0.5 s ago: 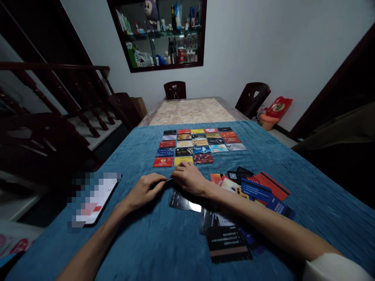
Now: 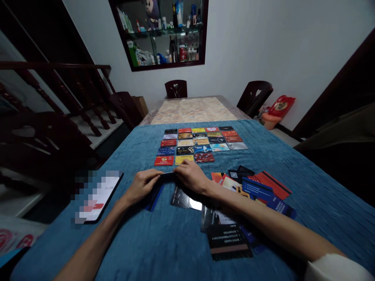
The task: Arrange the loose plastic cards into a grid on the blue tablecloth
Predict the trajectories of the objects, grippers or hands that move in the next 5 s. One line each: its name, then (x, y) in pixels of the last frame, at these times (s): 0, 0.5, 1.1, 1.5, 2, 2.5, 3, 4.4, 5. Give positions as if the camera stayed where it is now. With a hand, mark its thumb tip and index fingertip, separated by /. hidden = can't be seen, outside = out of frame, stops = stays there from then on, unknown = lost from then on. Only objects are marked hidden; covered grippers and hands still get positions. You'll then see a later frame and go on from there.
blue plastic card: (167, 175) (167, 175) (167, 170) (166, 161) (167, 149) (165, 145) (164, 145) (165, 149) (169, 149)
left hand: (160, 176)/(166, 177) (158, 176)/(165, 175) (158, 171)/(164, 168) (157, 160)/(164, 158) (161, 152)/(165, 143) (158, 152)/(163, 140) (158, 152)/(163, 144) (159, 154)/(164, 152) (167, 156)/(170, 155)
right hand: (175, 174)/(174, 175) (177, 173)/(170, 169) (176, 169)/(169, 164) (176, 163)/(169, 155) (177, 151)/(171, 142) (173, 151)/(169, 140) (171, 152)/(170, 143) (171, 154)/(168, 151) (181, 157)/(178, 154)

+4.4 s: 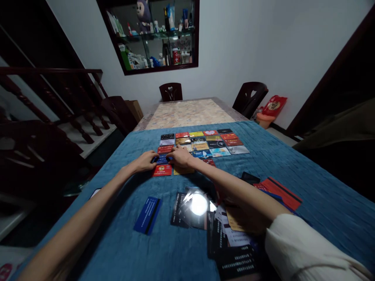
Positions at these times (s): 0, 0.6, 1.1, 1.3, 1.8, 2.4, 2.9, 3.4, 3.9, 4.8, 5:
black card with white text: (195, 208) (195, 208) (195, 208) (195, 208) (200, 200) (200, 199) (202, 200) (202, 199) (198, 190) (194, 180) (194, 180)
left hand: (156, 163)/(161, 160) (164, 166)/(167, 164) (193, 202)/(192, 196) (198, 214)/(195, 204) (190, 203)/(191, 197) (194, 203)/(191, 202) (196, 210)/(192, 205) (194, 205)/(192, 203) (187, 193)/(189, 199) (181, 180)/(189, 177) (180, 178)/(188, 176)
right hand: (169, 162)/(166, 158) (180, 166)/(177, 163) (198, 187)/(192, 188) (201, 194)/(194, 194) (207, 199)/(198, 191) (208, 203)/(200, 190) (209, 204)/(201, 192) (208, 203)/(202, 193) (205, 185)/(200, 187) (204, 178)/(198, 174) (204, 182)/(197, 173)

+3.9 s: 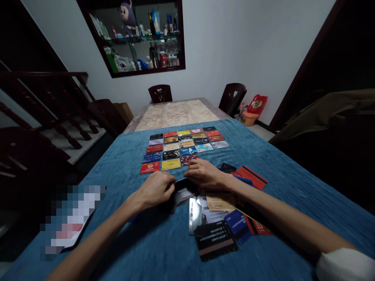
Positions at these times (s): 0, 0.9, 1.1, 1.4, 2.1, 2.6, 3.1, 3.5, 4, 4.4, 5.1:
black card with white text: (181, 181) (179, 174) (179, 173) (178, 172) (178, 167) (173, 157) (164, 146) (156, 136) (153, 131) (154, 132) (154, 136)
left hand: (172, 185)/(175, 190) (168, 175)/(175, 172) (167, 173)/(174, 171) (166, 171)/(173, 168) (168, 167)/(172, 164) (166, 169)/(170, 154) (156, 157)/(163, 146) (152, 144)/(154, 138) (149, 138)/(152, 134) (149, 139)/(153, 136) (150, 141)/(155, 139)
right hand: (188, 177)/(184, 179) (188, 172)/(183, 169) (188, 175)/(182, 167) (188, 175)/(181, 166) (188, 169)/(182, 162) (184, 164)/(179, 153) (174, 154)/(170, 144) (165, 142)/(162, 135) (162, 136)/(160, 131) (162, 137)/(159, 133) (162, 138)/(159, 137)

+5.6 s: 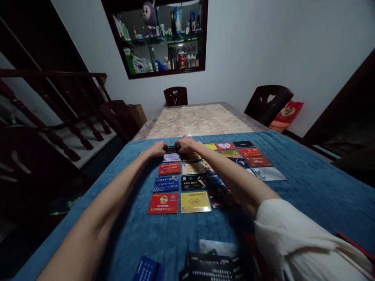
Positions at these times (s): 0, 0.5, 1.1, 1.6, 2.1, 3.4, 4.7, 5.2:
black card with white text: (208, 270) (208, 270) (208, 270) (208, 270) (208, 270) (216, 277) (222, 261) (215, 235)
left hand: (164, 153)/(168, 151) (163, 150)/(168, 146) (176, 152)/(175, 156) (199, 182)/(199, 187) (212, 235)/(213, 239) outside/(207, 274) (202, 280)/outside (198, 252)/(206, 260)
right hand: (181, 151)/(176, 149) (182, 149)/(177, 146) (197, 155)/(195, 157) (222, 183)/(221, 184) (230, 239)/(226, 233) outside/(227, 271) (236, 268)/(230, 260) (231, 237)/(221, 231)

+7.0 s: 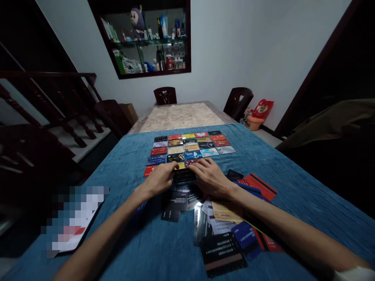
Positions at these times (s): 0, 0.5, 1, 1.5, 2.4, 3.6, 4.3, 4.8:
black card with white text: (184, 174) (186, 172) (187, 169) (185, 164) (161, 132) (158, 136) stops
left hand: (171, 174)/(179, 172) (176, 179)/(182, 167) (174, 176)/(183, 164) (173, 171)/(182, 161) (156, 141)/(160, 135) (154, 141)/(157, 140) stops
right hand: (193, 177)/(187, 169) (194, 177)/(189, 165) (195, 176)/(191, 164) (193, 173)/(190, 160) (171, 139)/(168, 132) (166, 139)/(162, 137) stops

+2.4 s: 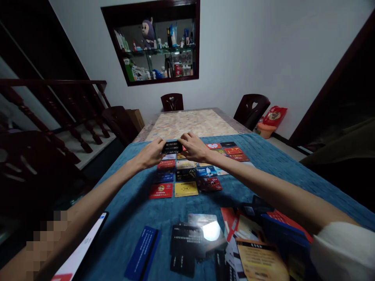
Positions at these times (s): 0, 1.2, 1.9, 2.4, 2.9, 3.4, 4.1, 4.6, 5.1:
tan card with dark stripe: (261, 263) (261, 263) (261, 263) (261, 263) (261, 263) (261, 263) (261, 263) (261, 263) (258, 250)
left hand: (164, 155)/(169, 147) (161, 151)/(165, 150) (162, 153)/(166, 151) (160, 152)/(165, 150) (164, 148)/(165, 149) (175, 154)/(177, 157) (223, 206)/(225, 211) (260, 273)/(257, 267) (238, 244)/(238, 235)
right hand: (181, 152)/(178, 144) (175, 149)/(170, 147) (175, 151)/(171, 149) (175, 150)/(171, 148) (175, 145)/(175, 146) (187, 153)/(186, 155) (231, 199)/(230, 200) (243, 211)/(241, 209) (246, 224)/(242, 218)

